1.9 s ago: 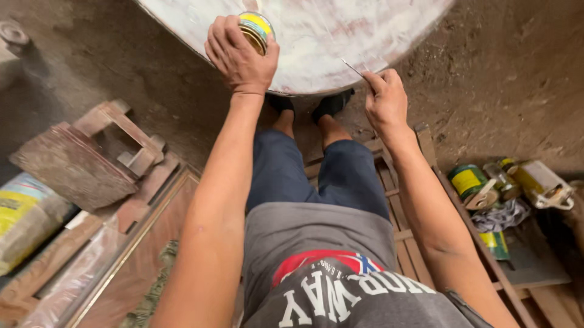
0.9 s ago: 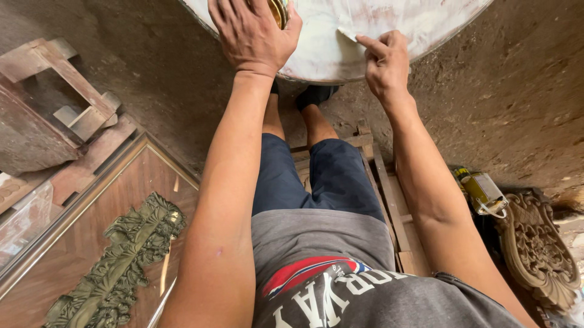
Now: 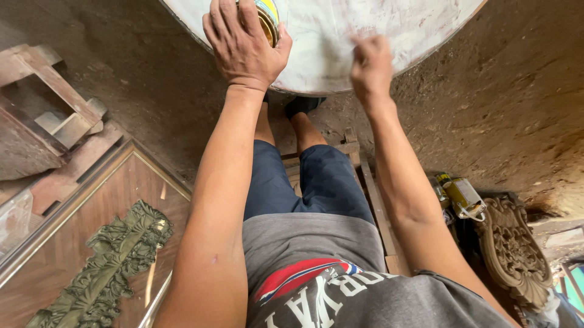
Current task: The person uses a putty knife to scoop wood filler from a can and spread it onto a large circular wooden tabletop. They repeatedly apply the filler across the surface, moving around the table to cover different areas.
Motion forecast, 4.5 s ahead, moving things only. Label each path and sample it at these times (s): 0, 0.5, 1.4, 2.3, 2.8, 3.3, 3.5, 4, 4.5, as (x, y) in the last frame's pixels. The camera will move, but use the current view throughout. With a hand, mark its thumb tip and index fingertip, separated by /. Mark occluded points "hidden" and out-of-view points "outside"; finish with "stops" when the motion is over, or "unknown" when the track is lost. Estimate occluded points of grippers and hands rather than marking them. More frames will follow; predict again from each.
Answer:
yellow and green can of wood filler: (266, 16) (264, 15) (246, 9) (253, 6) (251, 7) (257, 39) (278, 104) (463, 181) outside
round gold metal can lid: (263, 27) (263, 25) (257, 27) (261, 26) (259, 28) (257, 55) (270, 112) (448, 191) outside
narrow metal putty knife: (352, 36) hidden hidden outside outside (466, 171) (561, 198) outside outside
left hand: (276, 25)/outside (281, 22)/outside (278, 25)/outside (279, 26)/outside (277, 29)/outside (264, 81)/(252, 19) (290, 130)/(261, 83) (456, 193)/(452, 179) outside
right hand: (361, 49)/(352, 40) outside outside outside outside (478, 196)/(479, 178) (570, 224)/(578, 207) outside outside

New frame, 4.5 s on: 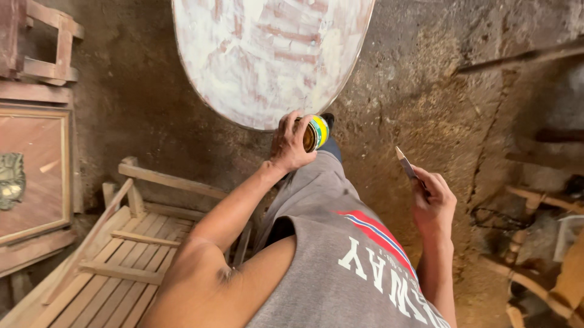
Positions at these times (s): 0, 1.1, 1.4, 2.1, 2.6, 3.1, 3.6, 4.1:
yellow and green can of wood filler: (317, 132) (432, 15) (428, 16) outside outside outside outside outside
round gold metal can lid: (308, 137) (428, 21) (429, 23) outside outside outside outside outside
narrow metal putty knife: (406, 165) outside outside outside outside outside outside outside
left hand: (313, 151)/(309, 116) (443, 31)/outside (444, 23)/(413, 9) outside outside outside outside outside
right hand: (417, 182)/(414, 169) outside outside outside outside outside outside outside

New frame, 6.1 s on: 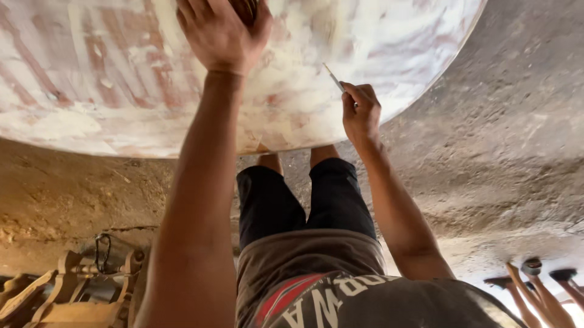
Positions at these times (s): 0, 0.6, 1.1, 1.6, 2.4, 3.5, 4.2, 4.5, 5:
yellow and green can of wood filler: hidden (240, 114) (233, 136) (233, 136) (233, 136) (30, 74) (16, 72) stops
round gold metal can lid: hidden (234, 125) (210, 167) (220, 174) (239, 146) (19, 80) (5, 80) stops
narrow metal putty knife: (337, 81) (314, 148) (284, 150) (236, 153) (317, 141) (128, 88) (106, 61) (122, 65) (124, 62)
right hand: (346, 92)/(344, 85) (323, 156)/(323, 150) (300, 166)/(293, 153) (249, 162)/(248, 157) (337, 153)/(333, 152) (151, 105)/(135, 94) (137, 77)/(111, 64) (147, 77)/(129, 67) (149, 77)/(131, 68)

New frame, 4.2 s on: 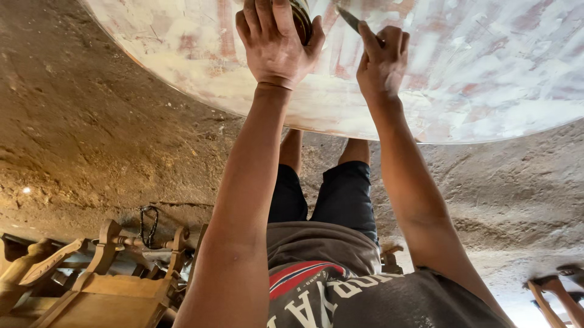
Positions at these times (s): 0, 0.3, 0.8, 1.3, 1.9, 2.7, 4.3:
narrow metal putty knife: (350, 20) (348, 28) (349, 25) (358, 26) (375, 20) (383, 79) (335, 102)
right hand: (372, 42)/(361, 25) (368, 45)/(358, 31) (367, 45)/(356, 32) (370, 48)/(365, 38) (386, 43)/(384, 34) (391, 93)/(389, 83) (345, 120)/(343, 109)

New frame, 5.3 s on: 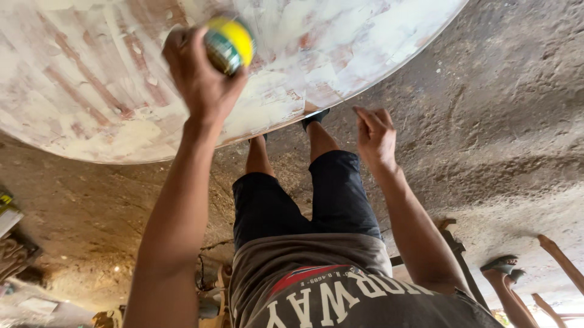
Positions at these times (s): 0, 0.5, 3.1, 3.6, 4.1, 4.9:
yellow and green can of wood filler: (228, 44) (258, 5) (263, 16) (264, 2) (266, 4) (351, 4)
round gold metal can lid: (215, 52) (252, 10) (263, 17) (259, 6) (259, 6) (354, 10)
narrow metal putty knife: (295, 89) (359, 71) (323, 71) hidden hidden (434, 29)
left hand: (237, 59)/(204, 29) (277, 7)/outside (286, 3)/outside (280, 3)/outside (281, 4)/outside (359, 34)/outside
right hand: (358, 116)/(355, 108) (373, 85)/(370, 77) (331, 83)/(321, 71) (415, 52)/(412, 50) (415, 50)/(412, 37) (435, 42)/(438, 27)

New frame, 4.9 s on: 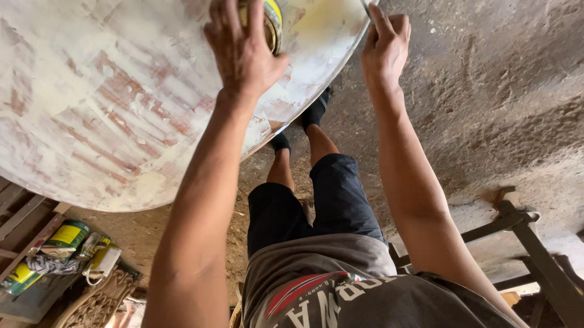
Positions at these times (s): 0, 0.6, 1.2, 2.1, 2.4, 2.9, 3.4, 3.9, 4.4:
yellow and green can of wood filler: (263, 23) (260, 9) (258, 9) (250, 22) (250, 22) (250, 22) (250, 22) (250, 28) (293, 119)
round gold metal can lid: (259, 32) (258, 19) (257, 20) (246, 25) (246, 25) (246, 25) (246, 25) (249, 27) (289, 120)
narrow metal putty knife: (368, 9) (339, 18) (347, 10) (321, 175) (293, 207) (274, 124) (232, 27) (222, 15) (270, 106)
left hand: (277, 50)/outside (278, 25)/outside (276, 26)/outside outside outside outside outside outside outside
right hand: (374, 21)/(370, 5) (361, 28)/(351, 17) (368, 25)/(355, 9) (340, 191)/(336, 180) (315, 222)/(308, 209) (292, 136)/(291, 119) (272, 72)/(241, 11) (265, 67)/outside (288, 146)/(290, 92)

